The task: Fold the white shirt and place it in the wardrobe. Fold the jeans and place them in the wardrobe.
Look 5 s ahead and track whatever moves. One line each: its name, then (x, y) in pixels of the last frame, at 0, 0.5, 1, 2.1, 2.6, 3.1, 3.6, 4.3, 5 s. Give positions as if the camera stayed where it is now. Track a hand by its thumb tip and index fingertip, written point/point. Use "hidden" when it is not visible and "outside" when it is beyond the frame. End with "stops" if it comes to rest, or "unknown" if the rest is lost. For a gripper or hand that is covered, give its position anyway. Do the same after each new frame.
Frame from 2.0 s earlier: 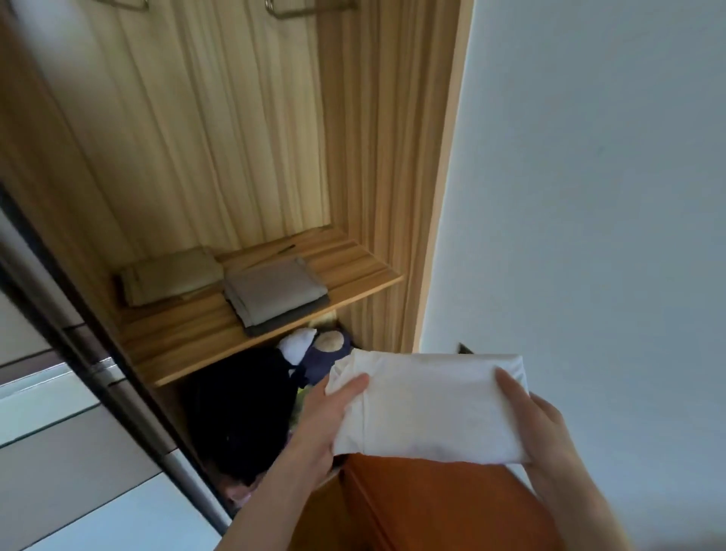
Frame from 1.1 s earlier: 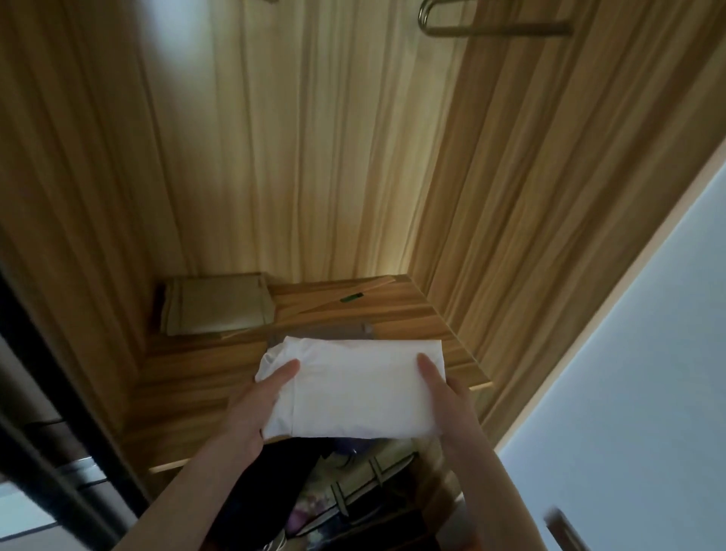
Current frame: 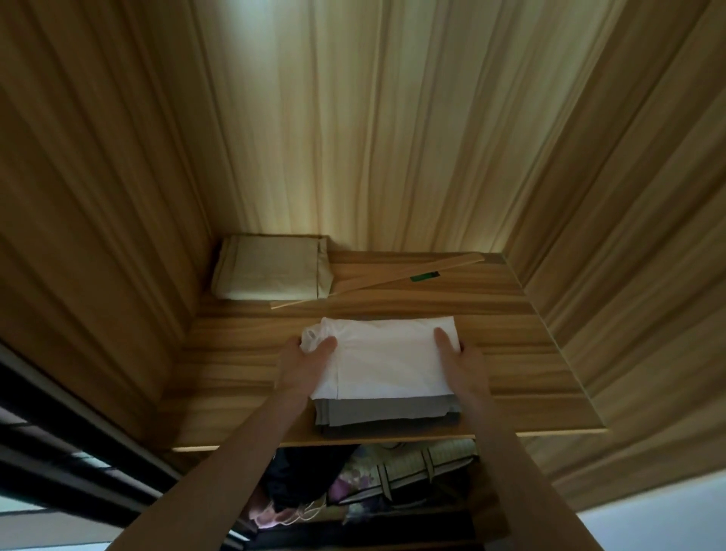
left hand: (333, 336)/(312, 338) (356, 356)/(346, 324) (357, 355)/(345, 325) unknown
right hand: (439, 326)/(445, 345) (414, 346)/(418, 318) (415, 348)/(420, 320) unknown

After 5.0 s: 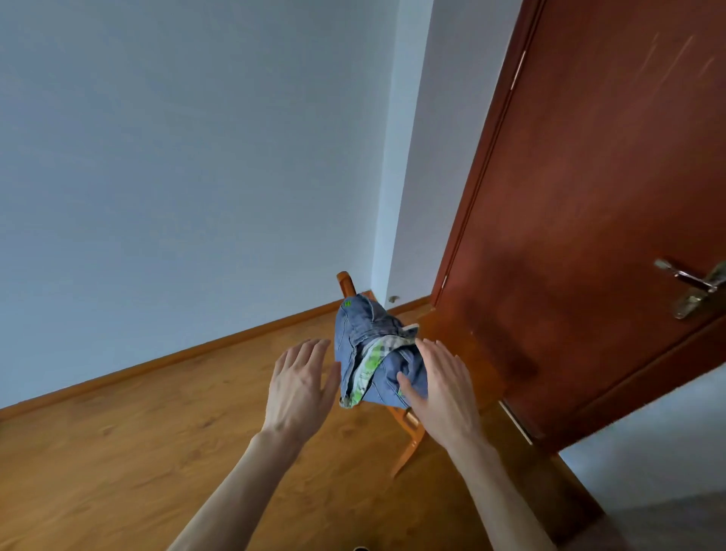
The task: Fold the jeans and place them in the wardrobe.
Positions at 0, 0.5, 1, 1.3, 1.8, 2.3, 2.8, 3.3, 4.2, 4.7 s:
blue jeans: (377, 354) (377, 354) (365, 353) (345, 327) (167, 292) outside hidden hidden hidden hidden
left hand: (336, 364)/(326, 345) (367, 346)/(354, 321) (342, 305)/(343, 300) (301, 291)/(291, 279) outside unknown
right hand: (399, 371)/(419, 337) (381, 340)/(393, 309) (374, 299)/(379, 298) (322, 241)/(325, 242) (4, 73)/(23, 81) unknown

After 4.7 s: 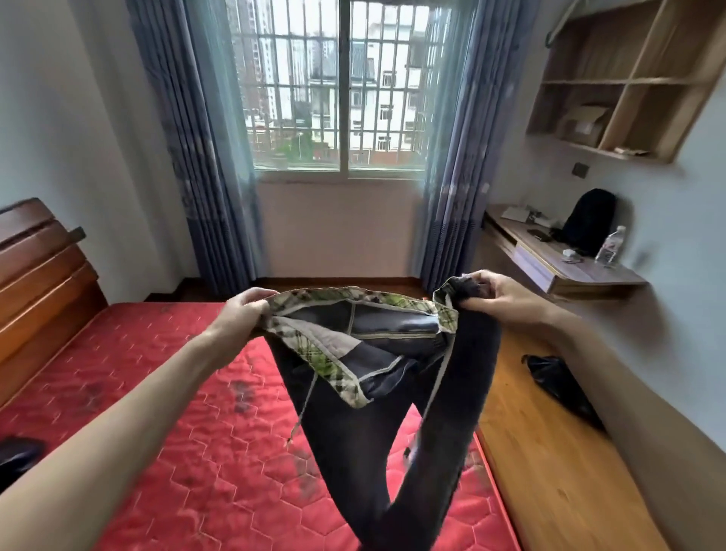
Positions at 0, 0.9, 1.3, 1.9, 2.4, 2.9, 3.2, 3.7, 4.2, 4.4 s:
blue jeans: (386, 398) (352, 377) (340, 353) (325, 330) (322, 330) (315, 341) (320, 336) (311, 325) (300, 321) (303, 333)
left hand: (271, 315)/(282, 302) (245, 303)/(252, 283) (217, 294)/(222, 294) (237, 267)/(239, 257) (246, 250)/(250, 252) (267, 251)/(259, 264) (300, 250)/(291, 263) (321, 244)/(302, 239) (260, 218)/(274, 219) (283, 244)/(271, 234)
right hand: (459, 309)/(456, 289) (447, 300)/(448, 286) (448, 269)/(437, 275) (407, 284)/(392, 252) (361, 261)/(368, 257) (363, 256)/(374, 262) (346, 247)/(354, 264) (319, 244)/(309, 232) (312, 253)/(315, 237) (312, 254)/(321, 241)

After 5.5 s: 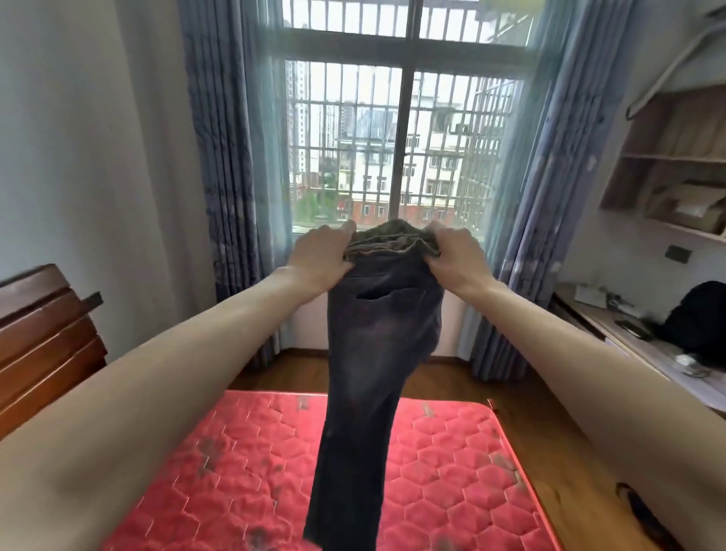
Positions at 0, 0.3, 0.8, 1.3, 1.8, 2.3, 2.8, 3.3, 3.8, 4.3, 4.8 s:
blue jeans: (372, 358) (396, 357) outside outside outside outside outside outside outside outside outside
left hand: (349, 260)/(347, 237) (362, 324)/(358, 312) outside outside outside outside outside outside outside outside outside
right hand: (428, 250)/(424, 247) (437, 330)/(443, 322) outside outside outside outside outside outside outside outside outside

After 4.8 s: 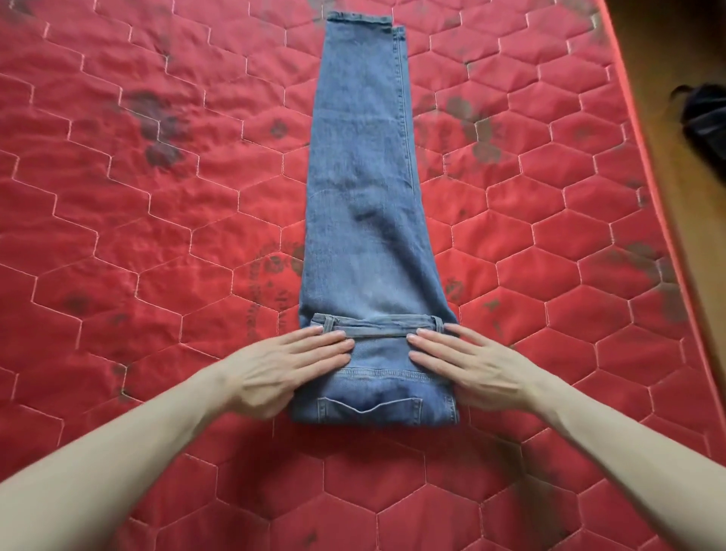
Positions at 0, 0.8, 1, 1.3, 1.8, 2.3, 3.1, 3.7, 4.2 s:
blue jeans: (369, 244) (367, 252) (358, 250) (358, 242) (356, 235) (356, 235) (355, 246) (348, 239) (345, 227)
left hand: (283, 384)/(344, 347) (313, 340)/(318, 348) (308, 330)/(305, 360) (302, 329)/(293, 335) (353, 322)/(341, 278) (361, 370)/(351, 306) (348, 329)/(351, 322) (304, 241)/(299, 254) (305, 228)/(283, 210)
right hand: (458, 383)/(414, 346) (446, 329)/(441, 323) (439, 300)/(433, 312) (437, 293)/(446, 280) (394, 315)/(401, 275) (390, 328)/(396, 281) (426, 335)/(424, 299) (426, 215)/(418, 227) (388, 238)/(387, 211)

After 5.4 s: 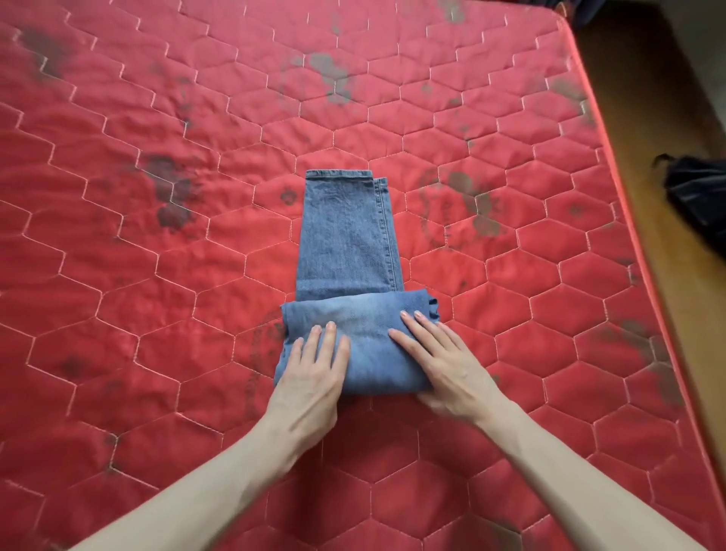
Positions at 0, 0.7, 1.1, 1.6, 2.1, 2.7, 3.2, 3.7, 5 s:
blue jeans: (355, 309) (352, 386) (352, 365) (351, 364) (356, 367) (359, 380) (334, 323) (311, 305) hidden
left hand: (311, 404)/(330, 353) (308, 390)/(293, 380) (316, 381)/(298, 361) (317, 356)/(288, 370) (298, 343)/(278, 355) (328, 379)/(324, 352) (209, 313)/(276, 319) (293, 320)/(286, 319) unknown
right hand: (421, 391)/(394, 328) (414, 400)/(414, 381) (411, 355)/(414, 368) (389, 430)/(396, 357) (414, 386)/(414, 341) (410, 418)/(409, 363) (371, 308)/(395, 286) (342, 282)/(362, 284) unknown

